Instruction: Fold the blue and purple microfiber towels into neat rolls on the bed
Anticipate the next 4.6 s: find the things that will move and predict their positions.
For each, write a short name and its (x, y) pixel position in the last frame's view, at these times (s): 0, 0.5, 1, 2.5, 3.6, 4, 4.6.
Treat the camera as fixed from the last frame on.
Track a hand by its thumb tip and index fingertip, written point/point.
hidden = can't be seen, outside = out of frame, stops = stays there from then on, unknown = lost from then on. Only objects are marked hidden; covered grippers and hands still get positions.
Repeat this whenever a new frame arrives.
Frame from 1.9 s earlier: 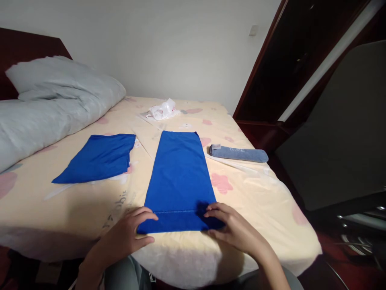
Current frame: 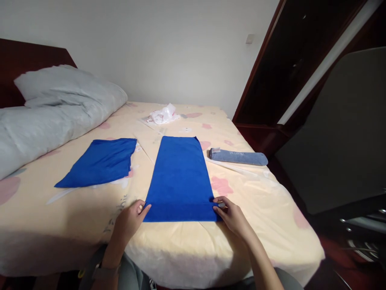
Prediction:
left hand: (149, 206)/(144, 211) (145, 204)/(146, 204) (145, 219)/(156, 208) (147, 201)/(148, 199) (147, 195)/(146, 193) (148, 202)/(146, 205) (151, 214)/(157, 204)
right hand: (214, 206)/(213, 202) (219, 204)/(215, 200) (217, 213)/(208, 206) (218, 202)/(218, 197) (218, 194)/(214, 193) (214, 201)/(214, 205) (213, 215)/(202, 201)

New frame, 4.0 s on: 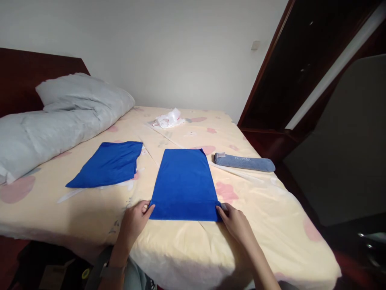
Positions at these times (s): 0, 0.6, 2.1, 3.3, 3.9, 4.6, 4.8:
left hand: (153, 205)/(151, 207) (156, 217)/(162, 207) (150, 207)/(150, 205) (157, 190)/(153, 197) (155, 196)/(151, 197) (148, 210)/(155, 201) (153, 198)/(152, 189)
right hand: (219, 206)/(219, 211) (218, 222)/(207, 206) (220, 212)/(218, 203) (214, 191)/(214, 194) (218, 198)/(217, 197) (219, 209)/(214, 199) (216, 195)/(214, 191)

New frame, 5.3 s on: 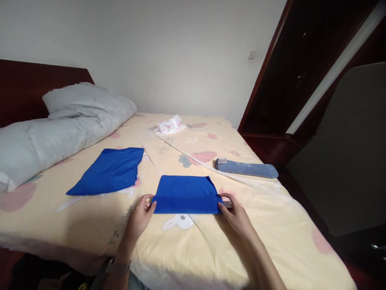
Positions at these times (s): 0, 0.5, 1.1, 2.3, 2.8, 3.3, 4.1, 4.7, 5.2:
blue microfiber towel: (186, 196) (187, 206) (187, 196) (189, 194) (190, 190) (248, 154) (246, 163) stops
left hand: (155, 203)/(153, 198) (154, 222)/(159, 209) (160, 202)/(157, 193) (162, 192)/(161, 194) (164, 186)/(159, 190) (218, 147)/(212, 144) (216, 159)/(213, 159) (116, 192)/(111, 186) (117, 180)/(120, 176)
right hand: (221, 203)/(219, 198) (225, 230)/(215, 214) (221, 199)/(219, 201) (216, 191)/(219, 198) (219, 186)/(220, 190) (285, 152)/(287, 152) (287, 170)/(286, 167) (218, 196)/(215, 196) (210, 204)/(208, 207)

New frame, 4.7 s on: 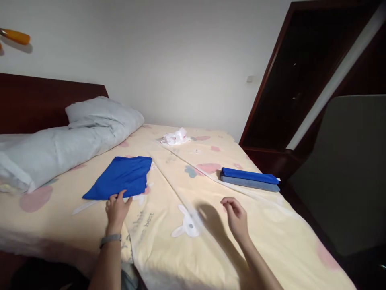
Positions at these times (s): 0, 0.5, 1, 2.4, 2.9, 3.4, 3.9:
blue microfiber towel: (121, 176) (124, 175) (187, 232) (199, 248) (198, 246) (203, 265) (193, 235)
left hand: (129, 196)/(124, 191) (134, 184)/(136, 181) (234, 278)/(230, 265) (171, 212)/(171, 213) (169, 213)/(169, 214) (151, 262)/(156, 254) (161, 162)/(158, 163)
right hand: (226, 204)/(224, 204) (219, 212)/(216, 215) (217, 210)/(210, 211) (222, 214)/(217, 207) (221, 212)/(218, 210) outside (250, 188)/(249, 198)

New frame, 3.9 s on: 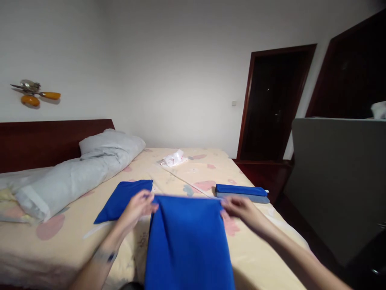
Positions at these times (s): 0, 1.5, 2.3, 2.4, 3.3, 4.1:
blue microfiber towel: (189, 246) (195, 216) (195, 213) stops
left hand: (159, 184)/(157, 185) (167, 246)/(164, 251) (170, 245)/(160, 257) (170, 245)/(160, 256) (167, 246)/(158, 253) (168, 242)/(166, 245)
right hand: (220, 198)/(223, 206) (226, 246)/(232, 255) (224, 248)/(235, 258) (224, 248)/(234, 258) (224, 248)/(234, 253) (230, 248)/(235, 248)

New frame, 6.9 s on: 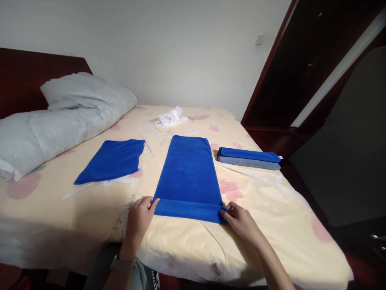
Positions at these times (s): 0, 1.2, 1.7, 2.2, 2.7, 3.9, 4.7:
blue microfiber towel: (189, 178) (188, 176) (188, 175) (189, 170) (189, 169) (188, 175) (188, 175)
left hand: (157, 199)/(153, 204) (168, 217)/(171, 198) (149, 211)/(160, 198) (158, 197)/(155, 184) (158, 186)/(157, 191) (176, 217)/(180, 198) (156, 206)/(165, 195)
right hand: (222, 209)/(227, 215) (210, 220)/(207, 200) (223, 209)/(215, 200) (222, 193)/(217, 200) (221, 196)/(219, 191) (201, 216)/(199, 198) (220, 210)/(213, 196)

